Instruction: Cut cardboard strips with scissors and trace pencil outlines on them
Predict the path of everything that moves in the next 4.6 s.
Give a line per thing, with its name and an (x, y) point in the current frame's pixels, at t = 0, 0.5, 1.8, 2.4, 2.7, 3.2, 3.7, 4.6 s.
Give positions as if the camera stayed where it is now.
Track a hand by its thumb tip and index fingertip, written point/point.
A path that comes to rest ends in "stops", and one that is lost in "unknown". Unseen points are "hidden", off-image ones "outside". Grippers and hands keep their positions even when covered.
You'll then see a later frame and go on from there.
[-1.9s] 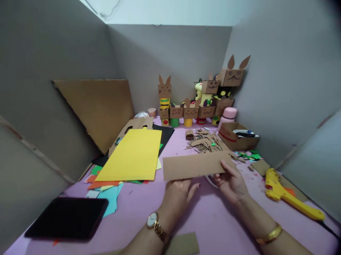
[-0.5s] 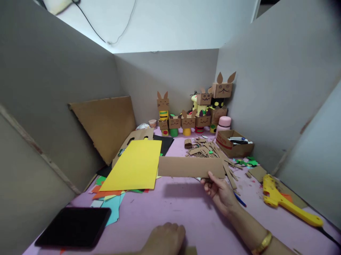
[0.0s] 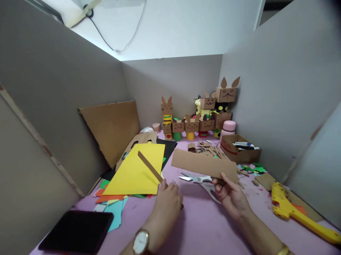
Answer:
wide brown cardboard strip: (204, 165) (197, 166) (198, 192) (196, 204) (198, 216) outside outside outside
narrow cardboard strip with white back: (159, 177) (149, 171) (156, 170) (156, 170) (153, 173) (162, 214) (177, 245) (192, 250)
blue patterned pencil: (233, 191) (233, 191) (233, 191) (233, 191) (233, 191) (233, 191) (233, 191) (247, 185)
left hand: (179, 198)/(180, 202) (168, 180)/(171, 184) (192, 189)/(196, 186) (181, 183)/(187, 183) (161, 182)/(170, 177) (192, 212)/(197, 197) outside/(218, 249) outside
right hand: (219, 174)/(220, 179) (215, 175)/(214, 179) (202, 188)/(199, 194) (198, 191)/(200, 198) (198, 196)/(201, 202) (213, 240)/(214, 246) (241, 220)/(241, 228) (254, 209)/(249, 200)

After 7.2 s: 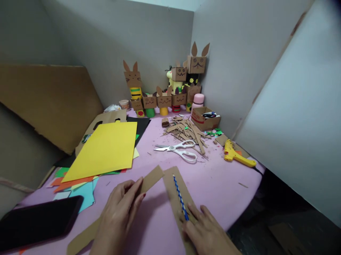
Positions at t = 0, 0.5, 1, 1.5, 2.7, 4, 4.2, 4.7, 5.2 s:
wide brown cardboard strip: (180, 207) (188, 188) (187, 185) (188, 185) (193, 184) stops
narrow cardboard strip with white back: (120, 211) (139, 213) (139, 213) (137, 215) (132, 222) (133, 219) (134, 216) (133, 216) (129, 223)
blue patterned pencil: (181, 198) (200, 171) (196, 169) (198, 168) (194, 187) (183, 190) (184, 191) (192, 188) (190, 188)
left hand: (141, 196)/(143, 178) (163, 215)/(168, 203) (164, 217)/(170, 204) (162, 219)/(163, 204) (157, 209)/(160, 213) (159, 215)/(159, 206) (160, 217)/(159, 207) (160, 217)/(158, 208) (160, 215)/(158, 207)
right hand: (184, 234)/(184, 233) (208, 201)/(203, 200) (206, 194)/(205, 196) (207, 193)/(207, 195) (196, 210)/(195, 211) (188, 214)/(182, 218) (188, 212)/(182, 216) (193, 211)/(187, 211) (192, 209)/(186, 209)

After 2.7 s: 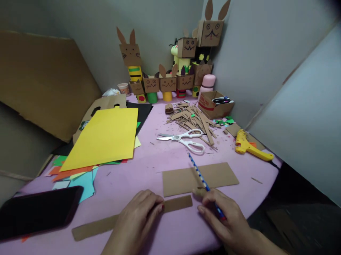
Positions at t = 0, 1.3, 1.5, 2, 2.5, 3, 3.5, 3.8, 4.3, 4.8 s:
narrow cardboard strip with white back: (133, 217) (135, 212) (136, 209) (135, 208) (131, 216) (130, 224) (154, 216) (147, 220) (145, 225) (142, 225)
blue patterned pencil: (204, 183) (190, 185) (192, 187) (200, 184) (198, 183) (206, 185) (252, 162) (232, 159) (222, 170) (223, 173)
left hand: (161, 204)/(164, 207) (163, 209)/(162, 199) (164, 211)/(163, 200) (164, 210)/(162, 200) (164, 208)/(161, 200) (163, 205)/(166, 210) (181, 208)/(182, 214) (180, 208)/(181, 211) (177, 212)/(180, 207) (175, 220)/(177, 210)
right hand: (204, 207)/(204, 209) (195, 209)/(188, 214) (195, 208)/(188, 212) (200, 206)/(194, 207) (199, 204)/(193, 205) (203, 207)/(199, 206) (242, 179)/(240, 171) (226, 182)/(224, 171) (217, 190)/(214, 185) (216, 191)/(214, 187)

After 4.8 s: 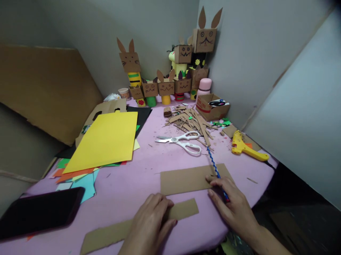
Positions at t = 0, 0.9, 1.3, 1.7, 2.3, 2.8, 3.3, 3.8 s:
narrow cardboard strip with white back: (140, 225) (138, 222) (140, 218) (139, 218) (137, 213) (134, 217) (147, 220) (175, 218)
blue patterned pencil: (217, 174) (211, 182) (210, 182) (210, 183) (208, 184) (204, 186) (211, 187) (202, 220)
left hand: (171, 220)/(173, 211) (168, 220)/(170, 210) (167, 220)/(171, 207) (164, 219)/(166, 207) (159, 214)/(163, 205) (158, 213)/(161, 204) (163, 206)/(164, 206) (166, 199)/(159, 201)
right hand: (211, 192)/(209, 187) (213, 200)/(204, 187) (210, 200)/(201, 188) (209, 199)/(201, 188) (207, 199)/(198, 189) (204, 201)/(195, 191) (211, 201)/(201, 190) outside/(191, 228)

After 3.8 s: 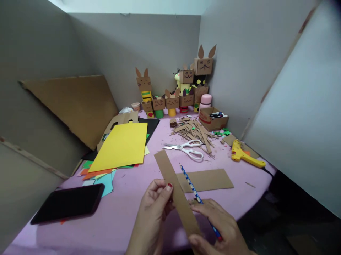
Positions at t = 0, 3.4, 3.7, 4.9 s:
narrow cardboard strip with white back: (180, 200) (196, 194) (202, 199) (200, 197)
blue patterned pencil: (200, 202) hidden (209, 211) (195, 221)
left hand: (174, 185)/(168, 189) (173, 209)/(176, 213) (170, 210)/(179, 207) (175, 211)/(182, 207)

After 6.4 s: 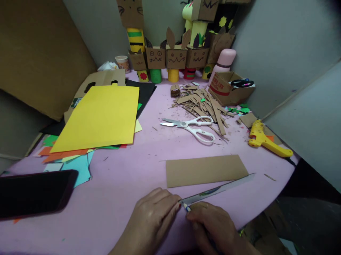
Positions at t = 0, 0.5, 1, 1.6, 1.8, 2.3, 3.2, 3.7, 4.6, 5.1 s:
narrow cardboard strip with white back: (208, 193) (207, 192) (207, 193) (207, 192) (208, 193) (212, 199) (215, 191) (216, 189) stops
blue patterned pencil: (201, 226) (201, 226) (202, 226) (202, 225) (203, 225) (218, 221) (220, 204) (220, 200) (219, 200) (223, 198)
left hand: (178, 205)/(183, 211) (178, 205)/(184, 209) (178, 203)/(183, 208) (177, 203)/(183, 206) (178, 204)/(183, 210) (178, 205)/(183, 210) (169, 214)/(173, 200) (171, 209)/(172, 196) (167, 207)/(169, 182) (167, 203)/(168, 182)
right hand: (197, 219)/(187, 224) (197, 217)/(187, 220) (198, 217)/(189, 221) (194, 222)/(184, 219) (196, 220)/(184, 218) (200, 197)/(194, 197) (204, 205)/(199, 186) (205, 201)/(199, 185) (205, 194)/(201, 189) (208, 192)/(204, 189)

